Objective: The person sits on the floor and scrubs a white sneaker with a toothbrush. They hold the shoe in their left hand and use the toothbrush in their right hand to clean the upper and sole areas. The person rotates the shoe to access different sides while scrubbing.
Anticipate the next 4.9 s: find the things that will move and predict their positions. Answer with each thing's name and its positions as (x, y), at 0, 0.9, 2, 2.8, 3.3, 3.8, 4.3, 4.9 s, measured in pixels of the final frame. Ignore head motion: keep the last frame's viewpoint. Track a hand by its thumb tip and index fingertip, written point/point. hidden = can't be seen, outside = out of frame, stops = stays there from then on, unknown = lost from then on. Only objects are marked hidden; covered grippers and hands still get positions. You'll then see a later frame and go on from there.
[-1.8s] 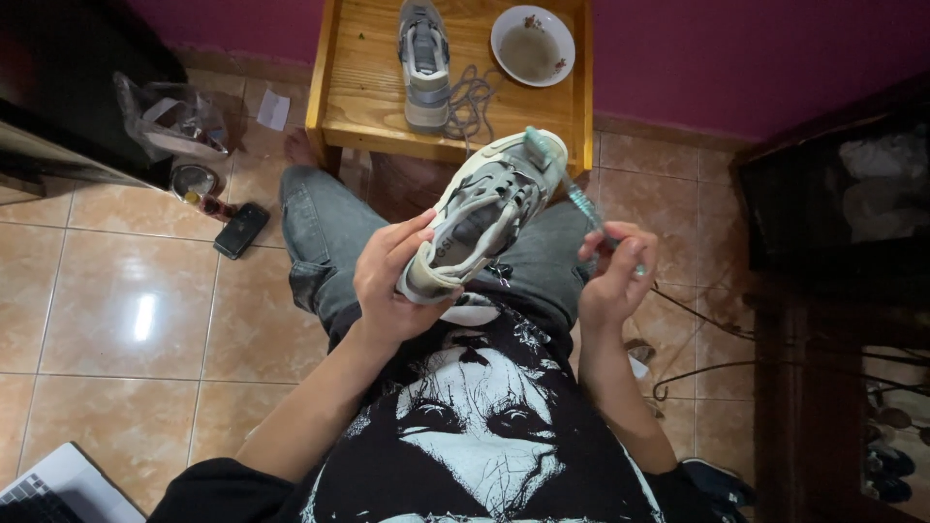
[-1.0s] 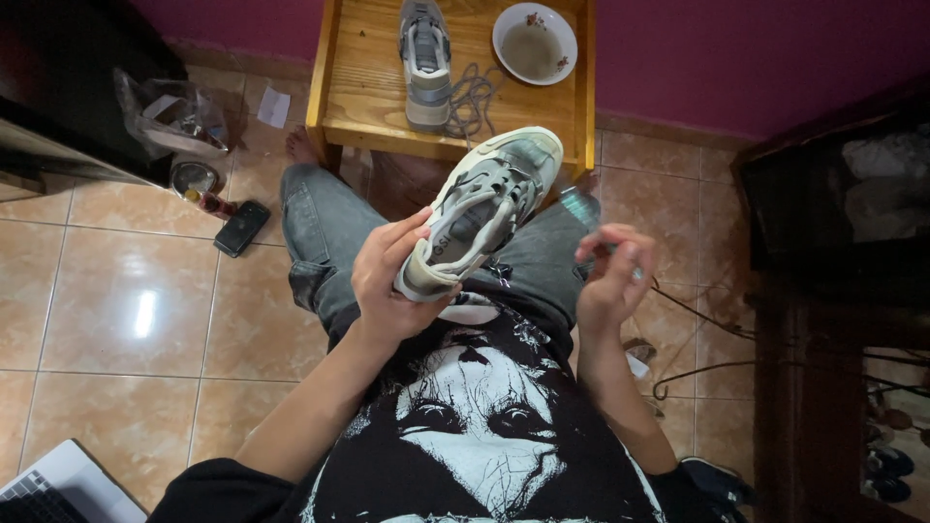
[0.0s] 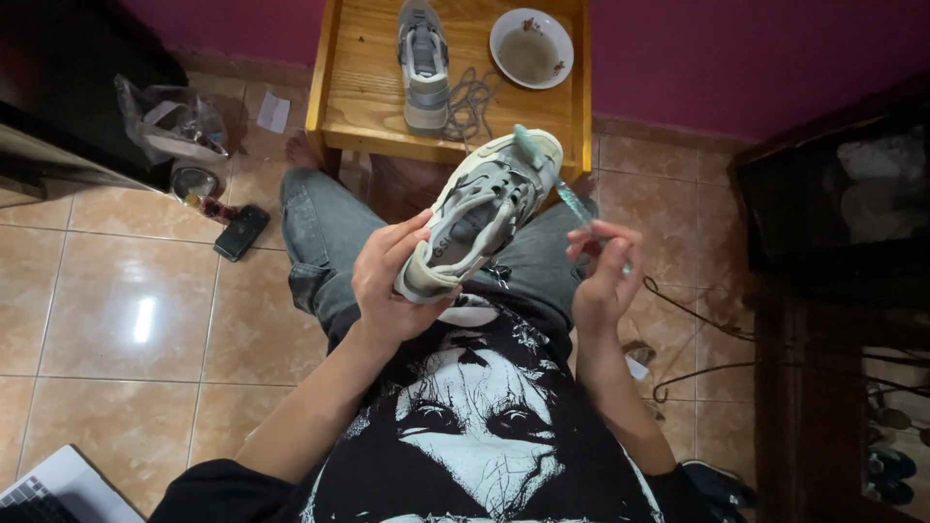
right hand: (625, 241)/(594, 228) (617, 246)/(603, 227) (589, 232)/(578, 223) (604, 241)/(594, 222) (607, 244)/(602, 221) (605, 243)/(597, 222) (621, 249)/(610, 228) (613, 243)/(594, 226)

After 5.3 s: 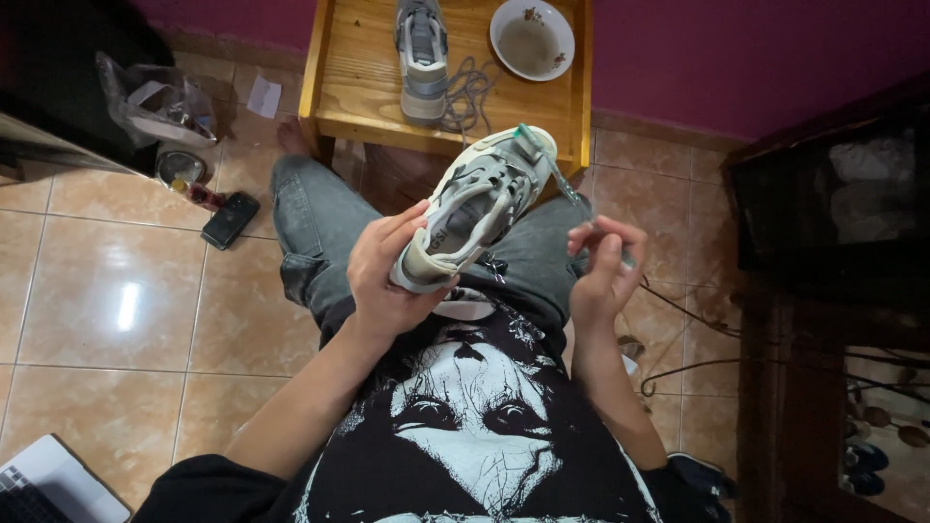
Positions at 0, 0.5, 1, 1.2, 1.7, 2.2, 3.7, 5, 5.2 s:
translucent teal toothbrush: (574, 198) (594, 195) (584, 204) (594, 201) (590, 197) (574, 196) (576, 193) (589, 191) (561, 199)
right hand: (615, 235)/(599, 221) (622, 246)/(616, 229) (626, 244)/(618, 227) (628, 249)/(619, 229) (621, 249)/(614, 227) (608, 241)/(597, 221) (612, 235)/(597, 221) (618, 245)/(602, 214) (602, 242)/(582, 217)

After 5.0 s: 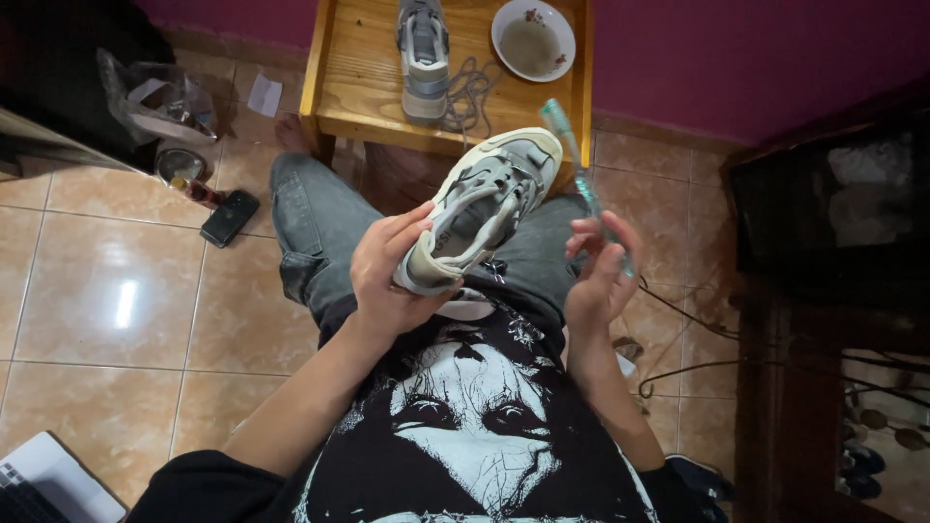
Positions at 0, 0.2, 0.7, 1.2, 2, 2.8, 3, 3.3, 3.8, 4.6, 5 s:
translucent teal toothbrush: (587, 190) (559, 198) (571, 197) (571, 194) (560, 195) (560, 197) (569, 196) (565, 202) (562, 189) (548, 197) (575, 191)
right hand: (616, 245)/(600, 213) (600, 241)/(580, 216) (608, 245)/(592, 219) (607, 243)/(590, 216) (601, 241)/(582, 217) (596, 242)/(578, 218) (602, 245)/(584, 220) (607, 248)/(585, 224) (584, 236)/(572, 213) (580, 238)/(564, 221) (593, 244)/(582, 225)

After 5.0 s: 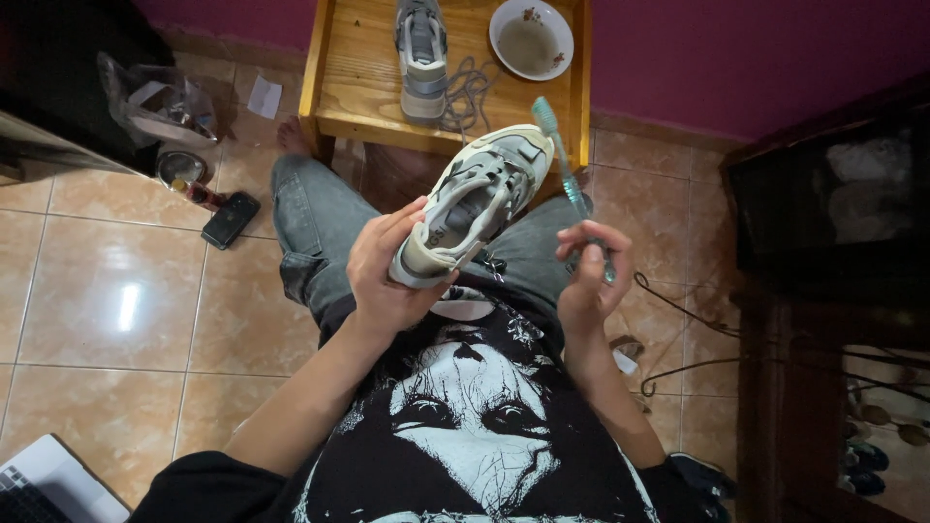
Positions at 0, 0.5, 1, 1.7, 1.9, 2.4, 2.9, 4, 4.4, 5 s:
translucent teal toothbrush: (574, 190) (548, 192) (553, 193) (547, 194) (547, 194) (545, 194) (549, 195) (572, 194) (565, 198) (566, 202)
right hand: (593, 243)/(581, 224) (560, 227)/(555, 214) (576, 229)/(567, 214) (568, 228)/(560, 216) (568, 229)/(560, 215) (563, 228)/(553, 215) (571, 231)/(556, 217) (600, 237)/(582, 223) (609, 238)/(584, 228) (612, 239)/(583, 229)

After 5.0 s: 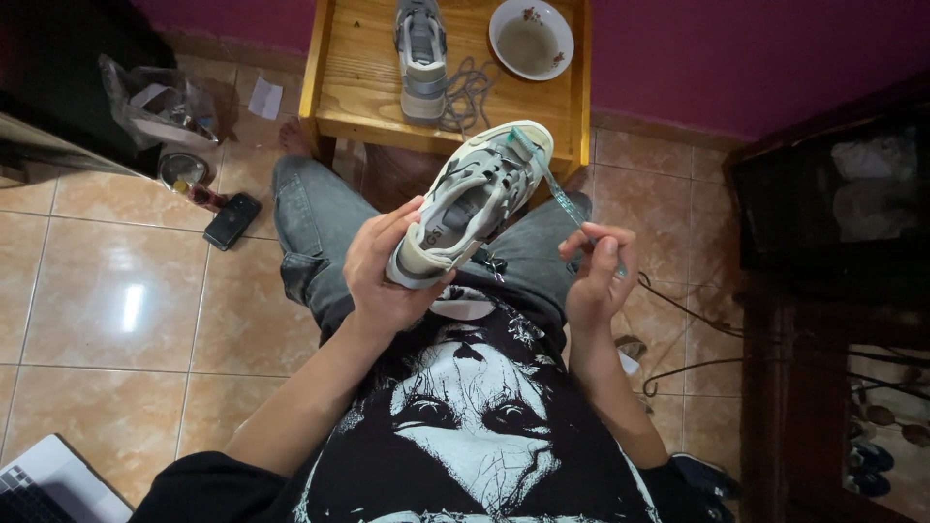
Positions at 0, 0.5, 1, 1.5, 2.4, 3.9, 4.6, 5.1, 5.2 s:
translucent teal toothbrush: (565, 202) (561, 195) (557, 196) (551, 196) (538, 195) (544, 197) stops
right hand: (612, 239)/(583, 229) (596, 231)/(575, 221) (591, 231)/(569, 221) (586, 232)/(566, 222) (569, 229)/(550, 218) (576, 230)/(556, 220) (583, 230)/(559, 220) stops

